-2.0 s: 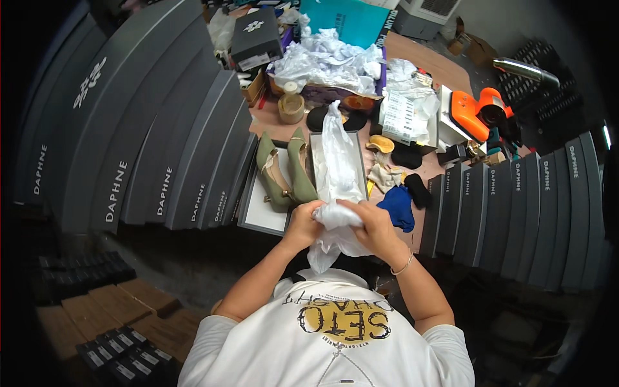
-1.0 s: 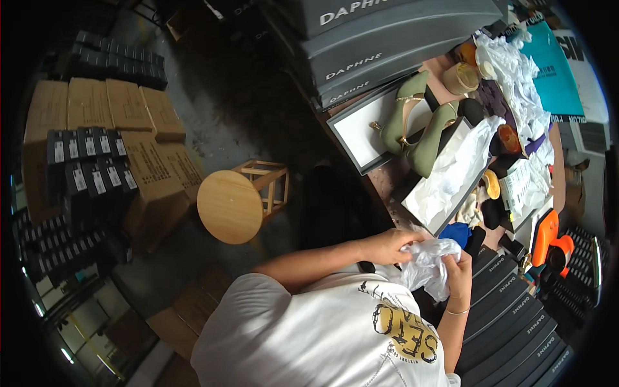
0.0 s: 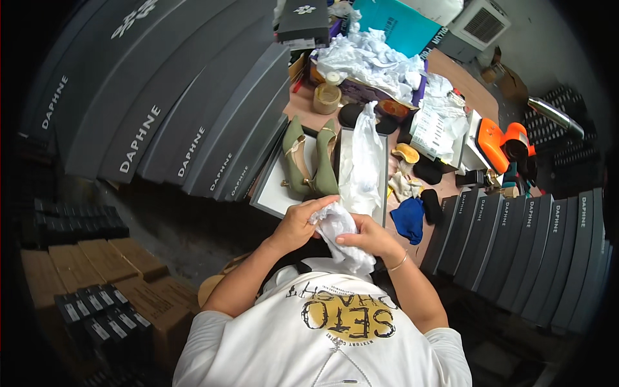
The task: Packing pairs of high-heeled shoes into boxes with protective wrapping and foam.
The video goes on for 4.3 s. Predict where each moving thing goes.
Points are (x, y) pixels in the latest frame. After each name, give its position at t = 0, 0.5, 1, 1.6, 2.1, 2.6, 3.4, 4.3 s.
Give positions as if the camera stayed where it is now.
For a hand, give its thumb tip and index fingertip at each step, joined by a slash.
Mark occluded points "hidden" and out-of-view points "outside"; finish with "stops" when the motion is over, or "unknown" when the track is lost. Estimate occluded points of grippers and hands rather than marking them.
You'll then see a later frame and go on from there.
white tissue paper wad: (340, 234) (346, 221) (329, 211) (334, 266) (327, 192) (330, 194) (334, 197) (285, 161)
white tissue paper sheet: (365, 157) (365, 157) (365, 157) (365, 157) (365, 157) (365, 157) (365, 157) (345, 170)
green pointed high-heeled shoe: (296, 158) (296, 158) (296, 158) (291, 156) (326, 206) (336, 222) (328, 213) (277, 172)
left hand: (323, 217)/(335, 196) (332, 218)/(337, 210) (327, 216)/(324, 208) (293, 166)/(281, 160) (313, 216)/(314, 198) (331, 233)/(321, 212) (318, 234)/(310, 206) (335, 165)/(340, 160)
right hand: (338, 242)/(332, 223) (368, 223)/(364, 212) (357, 229)/(365, 208) (342, 275)/(342, 257) (336, 212)/(334, 206) (344, 217)/(339, 206) (338, 203)/(349, 177) (361, 165)/(355, 166)

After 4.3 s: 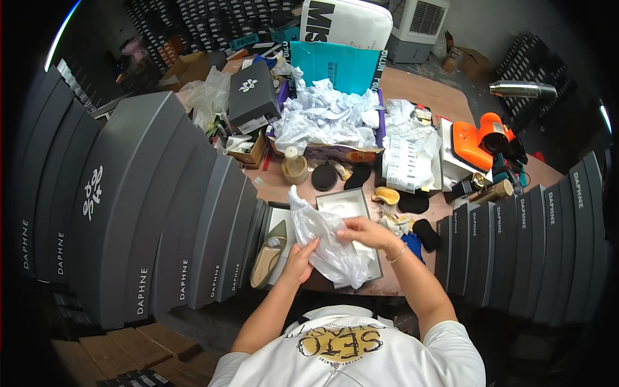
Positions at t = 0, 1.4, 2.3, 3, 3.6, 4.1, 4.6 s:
white tissue paper sheet: (327, 240) (346, 260) (369, 313) (333, 286) (364, 263) (362, 255) (341, 251)
left hand: (316, 239)/(320, 231) (335, 253)/(343, 243) (374, 303)/(378, 292) (321, 274)/(326, 262) (350, 249)/(347, 238) (334, 250)/(335, 234) (299, 212)/(291, 208)
right hand: (338, 234)/(334, 235) (353, 260)/(357, 254) (374, 317)/(377, 301) (342, 283)/(340, 275) (372, 259)/(371, 250) (376, 244)/(369, 234) (383, 277)/(379, 260)

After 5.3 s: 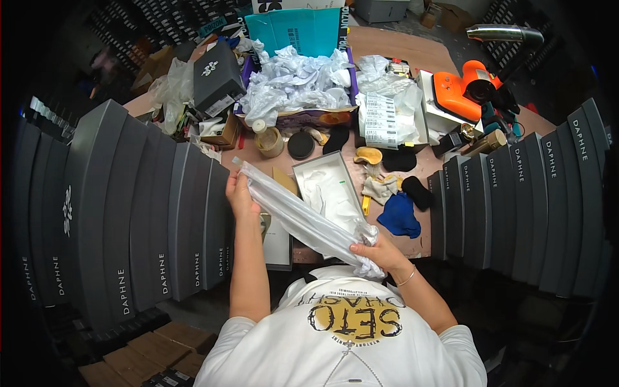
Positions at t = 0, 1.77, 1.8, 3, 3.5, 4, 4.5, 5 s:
white tissue paper sheet: (308, 219) (347, 197) (347, 197) (351, 220) (337, 224) (331, 239) (347, 229) (334, 220)
left hand: (245, 169)/(241, 166) (337, 216)/(340, 205) (340, 218)/(342, 205) (342, 221)/(346, 208) (338, 220)/(335, 203) (329, 228)/(337, 220) (331, 240)/(333, 234) (317, 229)/(321, 219)
right hand: (353, 245)/(349, 227) (362, 201)/(365, 196) (359, 203)/(363, 198) (361, 199)/(355, 189) (349, 211)/(345, 193) (349, 242)/(336, 220) (355, 223)/(351, 215) (353, 214)/(350, 207)

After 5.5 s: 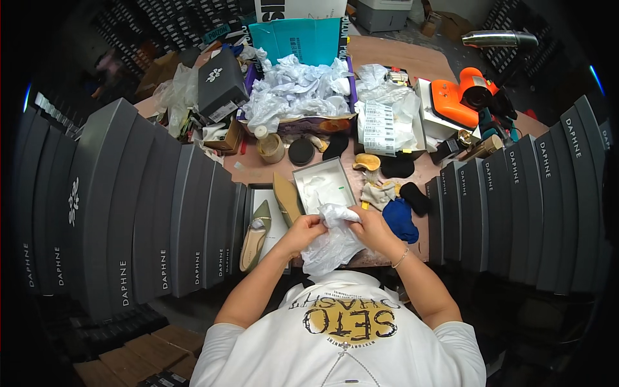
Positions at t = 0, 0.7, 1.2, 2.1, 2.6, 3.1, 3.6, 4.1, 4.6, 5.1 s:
white tissue paper sheet: (333, 240) (331, 227) (336, 225) (303, 249) (347, 238) (327, 248) (353, 228) (351, 228) (345, 222) (336, 214)
green pointed high-heeled shoe: (286, 198) (286, 198) (286, 198) (286, 198) (298, 212) (324, 226) (339, 236) (334, 231) (327, 228) (325, 227)
left hand: (330, 232)/(333, 220) (319, 223)/(327, 216) (324, 229)/(328, 218) (306, 250)/(310, 234) (288, 216)/(293, 205) (311, 218)/(331, 217) (336, 235)/(342, 227) (312, 214)/(343, 215) (305, 214)/(337, 212) (306, 197)/(331, 200)
right hand: (350, 225)/(347, 213) (346, 235)/(341, 217) (353, 226)/(353, 215) (315, 258)/(312, 234) (353, 243)/(351, 231) (329, 251)/(331, 239) (348, 232)/(352, 221) (347, 228)/(347, 220) (332, 242)/(331, 210) (331, 247)/(333, 221)

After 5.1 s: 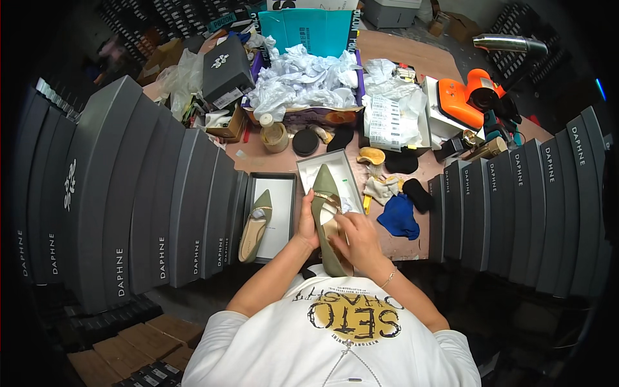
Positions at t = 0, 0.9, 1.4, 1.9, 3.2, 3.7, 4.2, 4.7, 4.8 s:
white tissue paper sheet: (346, 205) (346, 205) (346, 205) (346, 205) (346, 205) (361, 209) (306, 249) (295, 286) (288, 289)
green pointed high-heeled shoe: (329, 220) (329, 218) (329, 220) (327, 224) (316, 221) (320, 224) (315, 261) (308, 308) (301, 311)
white cardboard shoe insert: (328, 216) (333, 224) (329, 231) (326, 221) (314, 209) (319, 212) hidden hidden hidden
left hand: (310, 189)/(335, 193) (304, 186)/(330, 195) (306, 188)/(332, 194) (307, 191)/(331, 199) (293, 190)/(324, 198) (298, 196)/(328, 200) (307, 227)/(315, 219) (293, 285)/(306, 269) (290, 293)/(304, 274)
right hand: (333, 240)/(336, 214) (351, 237)/(348, 217) (341, 234)/(343, 228) (339, 249)/(341, 248) (342, 204)/(343, 191) (360, 214)/(359, 199) (322, 241)/(311, 226) (307, 274)/(291, 240) (300, 271)/(280, 252)

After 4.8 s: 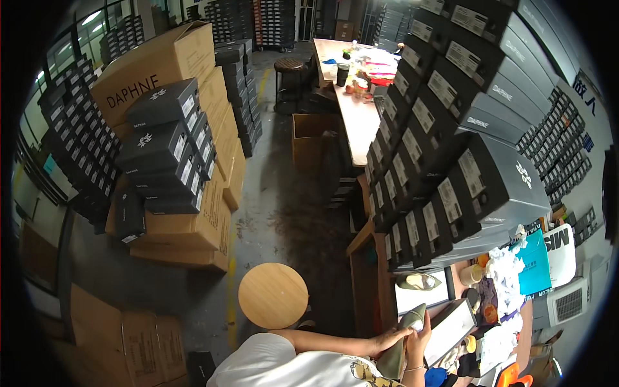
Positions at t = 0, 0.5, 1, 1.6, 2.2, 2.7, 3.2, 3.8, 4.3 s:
white tissue paper sheet: (417, 325) (417, 321) (456, 331) hidden hidden (466, 317) stops
green pointed high-heeled shoe: (418, 282) (418, 282) (418, 282) (422, 277) (456, 311) (451, 312) (435, 319) (428, 334) (424, 339)
green pointed high-heeled shoe: (400, 341) (402, 338) (432, 342) (434, 337) (452, 341) (449, 324) stops
yellow and white cleaning sponge: (470, 343) (470, 343) (470, 343) (470, 343) (470, 343) (470, 343) (470, 343) (466, 332) (450, 340)
left hand: (414, 327)/(415, 331) (418, 320)/(419, 304) (427, 305)/(430, 290) (405, 289)/(418, 278) (447, 307)/(450, 320) (455, 304)/(442, 317) (455, 306)/(447, 323) (446, 314)/(445, 321) (443, 317)/(445, 321)
right hand: (413, 327)/(426, 309) (413, 328)/(431, 307) (451, 333)/(463, 327) (424, 340)/(433, 342) (457, 350)/(453, 341) (455, 336)/(461, 339) (463, 337)/(467, 336) (467, 330)/(465, 325) (441, 339)/(446, 339)

